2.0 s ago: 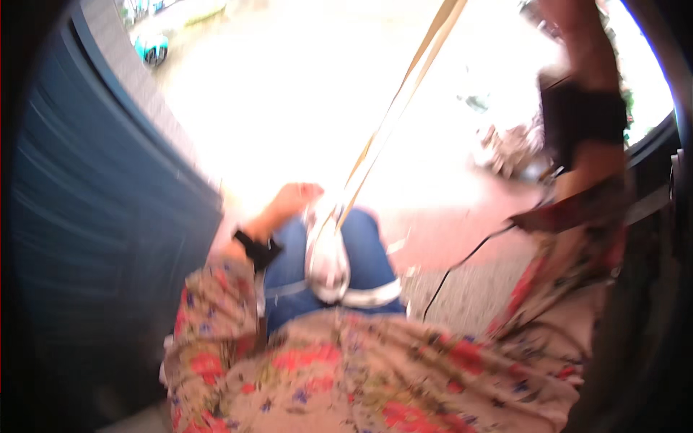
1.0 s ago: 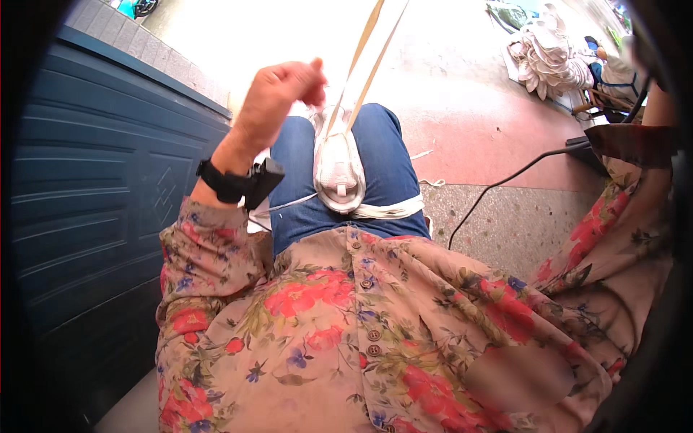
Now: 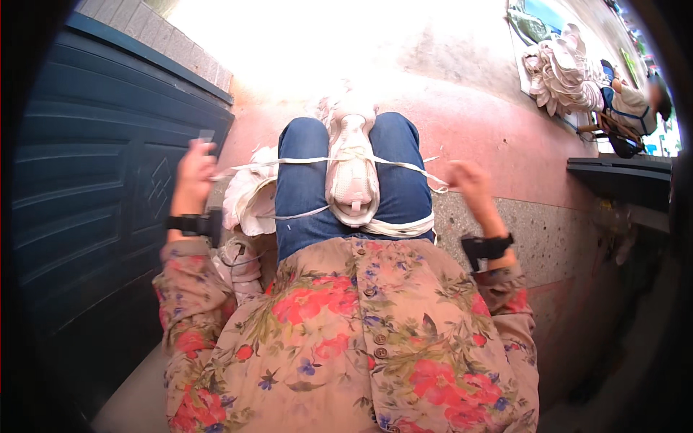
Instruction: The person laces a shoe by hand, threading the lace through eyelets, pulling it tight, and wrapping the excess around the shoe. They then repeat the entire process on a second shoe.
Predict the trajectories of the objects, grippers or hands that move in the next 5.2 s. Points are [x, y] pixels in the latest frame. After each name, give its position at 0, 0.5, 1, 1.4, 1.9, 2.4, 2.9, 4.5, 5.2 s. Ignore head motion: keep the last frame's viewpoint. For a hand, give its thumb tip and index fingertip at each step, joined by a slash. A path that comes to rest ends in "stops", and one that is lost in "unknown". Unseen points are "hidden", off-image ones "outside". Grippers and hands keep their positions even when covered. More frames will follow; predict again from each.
white and pink sneaker: [352, 171] [352, 174] [351, 175] [354, 176] [354, 174] [354, 180] [353, 180] [344, 186] [348, 189]
flat cream shoelace: [353, 157] [352, 151] [349, 151] [352, 151] [353, 154] [370, 147] [383, 128] [386, 155] [328, 155]
left hand: [202, 145]/[210, 148] [318, 156]/[325, 160] [326, 157]/[325, 158] [338, 157]/[336, 158] [334, 165]/[329, 160] [360, 149]/[353, 147] [379, 122]/[373, 106] [329, 150]/[322, 155] [325, 160]/[319, 157]
right hand: [457, 172]/[452, 168] [380, 156]/[380, 155] [374, 157]/[373, 154] [371, 155]/[374, 150] [376, 161]/[380, 158] [375, 161]/[374, 152] [379, 164]/[374, 158] [346, 164]/[344, 162] [342, 162]/[343, 164]

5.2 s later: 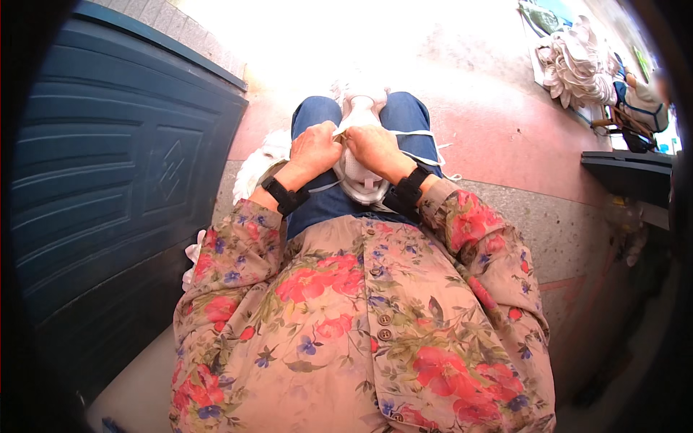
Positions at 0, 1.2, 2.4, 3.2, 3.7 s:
white and pink sneaker: [360, 168] [369, 160] [362, 152] stops
flat cream shoelace: [340, 133] [445, 108] [361, 134] [363, 133] [370, 130]
left hand: [337, 138]/[331, 135] [354, 149]/[357, 153] [333, 145]/[334, 144] [347, 144]/[338, 145] [359, 137]/[353, 132]

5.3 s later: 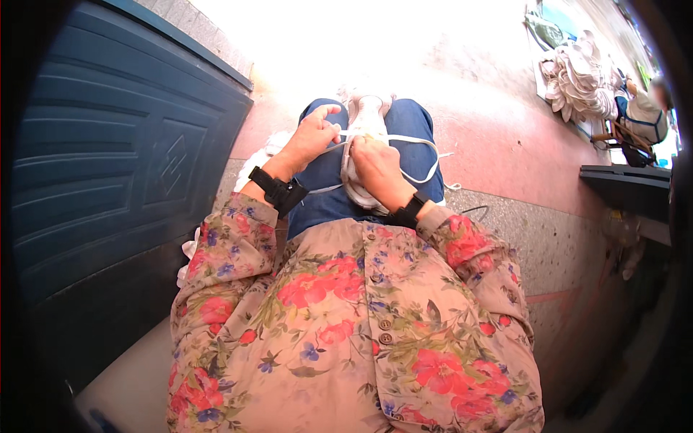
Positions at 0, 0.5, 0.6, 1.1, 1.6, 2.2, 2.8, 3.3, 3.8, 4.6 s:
white and pink sneaker: [357, 157] [366, 157] [366, 157] [366, 157] [366, 157] [369, 159] [368, 164] [371, 165] [365, 157] [364, 158]
flat cream shoelace: [368, 135] [414, 148] [414, 154] [430, 159] [323, 131] [374, 140] [372, 146] [374, 141] [373, 140] [365, 142]
left hand: [338, 130]/[339, 112] [345, 131]/[348, 119] [347, 125]/[349, 114] [370, 148]/[371, 147] [127, 56]/[128, 69] [361, 151]/[355, 152] [374, 147]/[374, 152] [371, 151]/[364, 146] outside [325, 114]/[323, 89]
right hand: [358, 152]/[361, 149] [611, 192]/[606, 213] [625, 227]/[617, 242] [617, 222]/[615, 214] [407, 145]/[406, 138] [398, 170]/[403, 173] [385, 159]/[386, 139] [388, 147]/[390, 131] [396, 148]/[390, 150] [376, 151]/[375, 149]

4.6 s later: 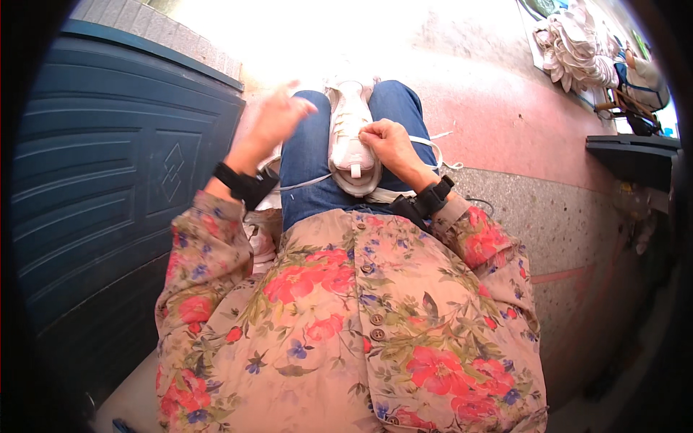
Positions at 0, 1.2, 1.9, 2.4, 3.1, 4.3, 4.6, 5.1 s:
flat cream shoelace: [351, 129] [348, 134] [354, 133] [352, 131] [353, 131] [400, 118] [384, 109] [378, 142]
left hand: [304, 106]/[302, 81] [158, 147]/[163, 141] [326, 144]/[326, 144] [322, 144]/[321, 145] [335, 143]/[333, 146] [380, 120]/[380, 106] [371, 107]/[368, 95] [337, 130]/[335, 124]
right hand: [362, 137]/[362, 135] [583, 126]/[578, 126] [390, 144]/[390, 144] [380, 145]/[381, 143] [376, 143]/[383, 143] [373, 156]/[372, 144] [367, 147]/[361, 137] [533, 75]/[507, 78]

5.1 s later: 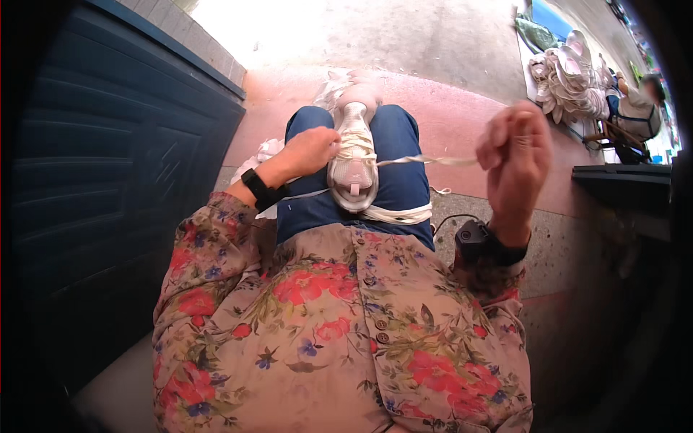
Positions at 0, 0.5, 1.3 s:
flat cream shoelace: [381, 161] [339, 149] [373, 145]
left hand: [338, 147]/[337, 141] [317, 154]/[315, 153] [323, 157]/[321, 141]
right hand: [528, 112]/[506, 113] [344, 164]/[346, 162] [534, 144]/[518, 143]

